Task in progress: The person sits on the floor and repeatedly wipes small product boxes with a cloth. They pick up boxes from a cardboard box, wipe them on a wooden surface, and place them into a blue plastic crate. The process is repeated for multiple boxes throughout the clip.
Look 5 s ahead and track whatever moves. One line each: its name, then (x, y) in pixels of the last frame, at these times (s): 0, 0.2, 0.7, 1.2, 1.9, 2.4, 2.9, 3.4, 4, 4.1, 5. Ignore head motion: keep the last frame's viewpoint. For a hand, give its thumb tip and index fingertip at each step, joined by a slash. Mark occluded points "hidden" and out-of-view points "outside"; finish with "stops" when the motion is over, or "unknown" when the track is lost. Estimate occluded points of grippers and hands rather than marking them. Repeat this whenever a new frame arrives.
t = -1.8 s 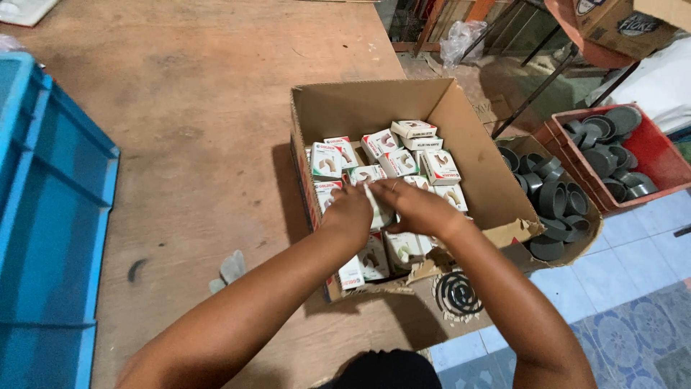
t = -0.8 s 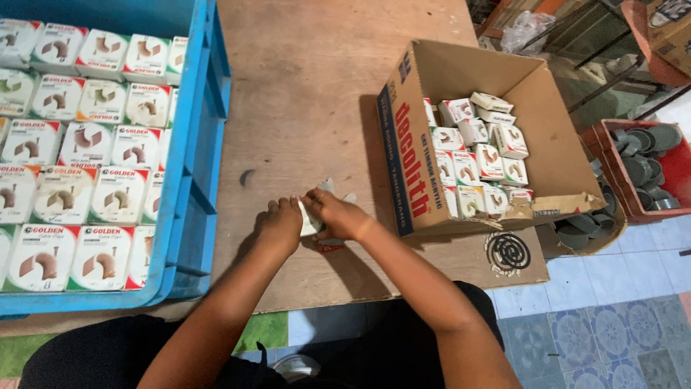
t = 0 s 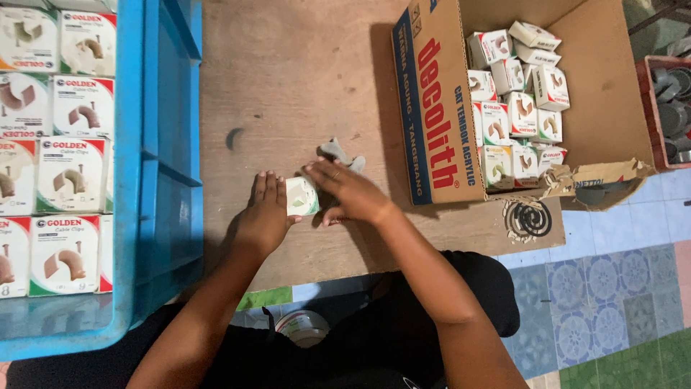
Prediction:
grey work glove used as cloth: (339, 173) (343, 176) (334, 183) (333, 186) (342, 184) (340, 180) (341, 181) (340, 183) (343, 186) (343, 184) (341, 191)
left hand: (299, 213)/(281, 179) (300, 214)/(282, 179) (303, 214)/(281, 179) (297, 216)/(287, 180) (295, 208)/(293, 172) (311, 221)/(286, 176) (304, 229)/(293, 168) (300, 232)/(296, 173) (299, 230)/(284, 177) (295, 230)/(284, 178) (291, 228)/(288, 178)
right hand: (322, 229)/(306, 169) (334, 190)/(327, 167) (314, 207)/(300, 186) (291, 230)/(299, 186) (299, 227)/(307, 186) (298, 221)/(303, 181) (299, 234)/(305, 187) (299, 232)/(301, 189) (299, 240)/(306, 195) (295, 235)/(300, 188) (284, 224)/(289, 186)

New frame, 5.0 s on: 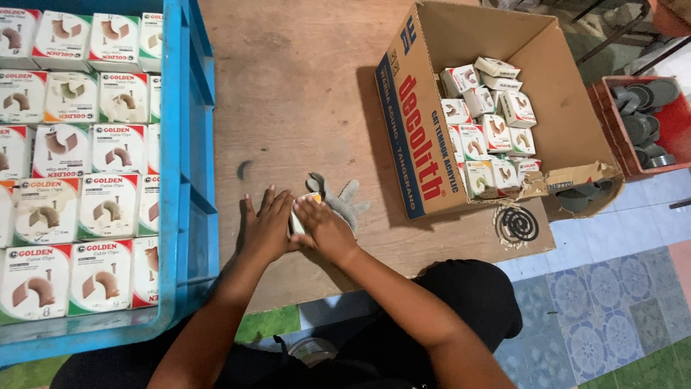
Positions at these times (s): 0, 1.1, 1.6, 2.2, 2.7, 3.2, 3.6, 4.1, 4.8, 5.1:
right hand: (291, 239)/(294, 206) (294, 249)/(295, 216) (295, 254)/(299, 213) (290, 247)/(296, 211) (296, 267)/(295, 230) (302, 248)/(302, 223) (299, 241)/(304, 211) (298, 223)/(303, 199) (305, 249)/(309, 213) (295, 271)/(297, 230)

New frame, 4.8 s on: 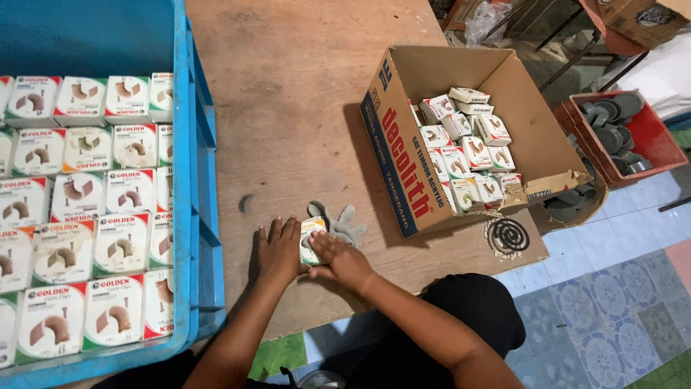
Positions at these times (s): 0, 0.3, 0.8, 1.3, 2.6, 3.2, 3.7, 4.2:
right hand: (309, 275)/(310, 240) (301, 297)/(300, 257) (311, 281)/(307, 255) (308, 257)/(310, 231) (306, 280)/(311, 248) (305, 259)/(318, 230) (299, 259)/(313, 229) (296, 275)/(300, 241)

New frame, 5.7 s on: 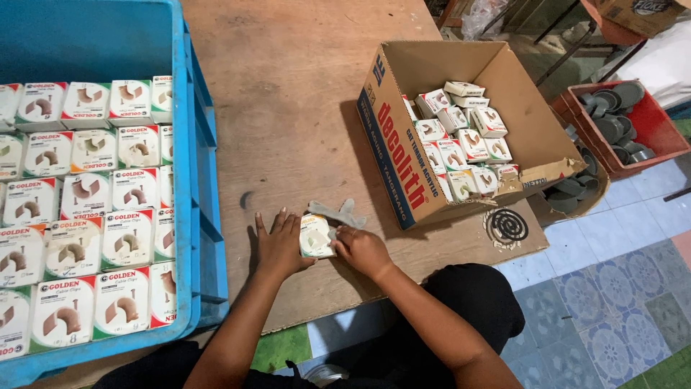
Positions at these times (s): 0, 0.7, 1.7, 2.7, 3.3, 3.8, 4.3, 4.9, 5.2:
small white cable clip box: (315, 237) (311, 234) (305, 227) (307, 236) (309, 235) (307, 233) (305, 229) stops
left hand: (316, 259)/(299, 218) (310, 258)/(299, 216) (295, 234)/(295, 235) (307, 264)/(310, 249) (311, 260)/(299, 222) (308, 260)/(298, 223) (308, 258)/(298, 224) (307, 260)/(299, 224) (298, 257)/(299, 215)
right hand: (334, 243)/(337, 234) (324, 256)/(308, 216) (323, 228)/(310, 216) (336, 236)/(325, 227) (315, 278)/(314, 250) (302, 277)/(308, 241) (296, 272)/(303, 232) (311, 287)/(308, 250) (295, 277)/(289, 247)

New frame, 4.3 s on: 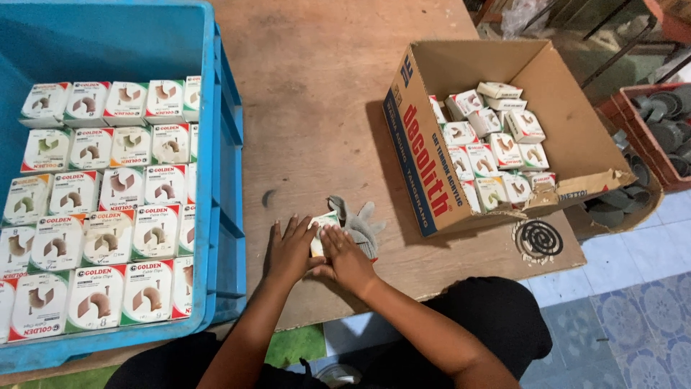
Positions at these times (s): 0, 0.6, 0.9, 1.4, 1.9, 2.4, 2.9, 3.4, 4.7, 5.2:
left hand: (324, 260)/(316, 225) (323, 262)/(317, 225) (314, 259)/(317, 216) (317, 262)/(314, 211) (320, 261)/(313, 213) (324, 260)/(317, 216) (324, 262)/(316, 218) (324, 263)/(317, 218) (315, 258)/(304, 206) (322, 259)/(316, 218)
right hand: (311, 273)/(321, 233) (326, 289)/(324, 251) (311, 278)/(306, 248) (306, 247)/(313, 220) (309, 261)/(312, 229) (321, 270)/(322, 236) (322, 290)/(327, 247) (325, 271)/(323, 234) (304, 257)/(309, 227) (321, 264)/(322, 232)

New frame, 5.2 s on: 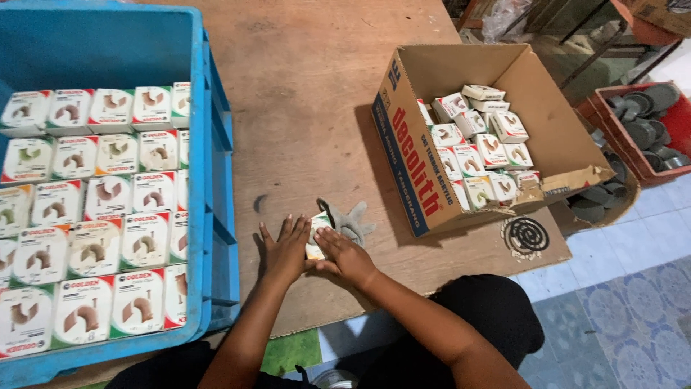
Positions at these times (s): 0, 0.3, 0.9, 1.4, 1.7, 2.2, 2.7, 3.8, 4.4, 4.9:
right hand: (314, 267)/(314, 235) (308, 258)/(316, 224) (312, 271)/(318, 235) (315, 271)/(318, 237) (316, 284)/(310, 255) (314, 283)/(303, 260) (306, 256)/(302, 229) (311, 265)/(316, 230) (318, 280)/(320, 242) (325, 279)/(319, 251)

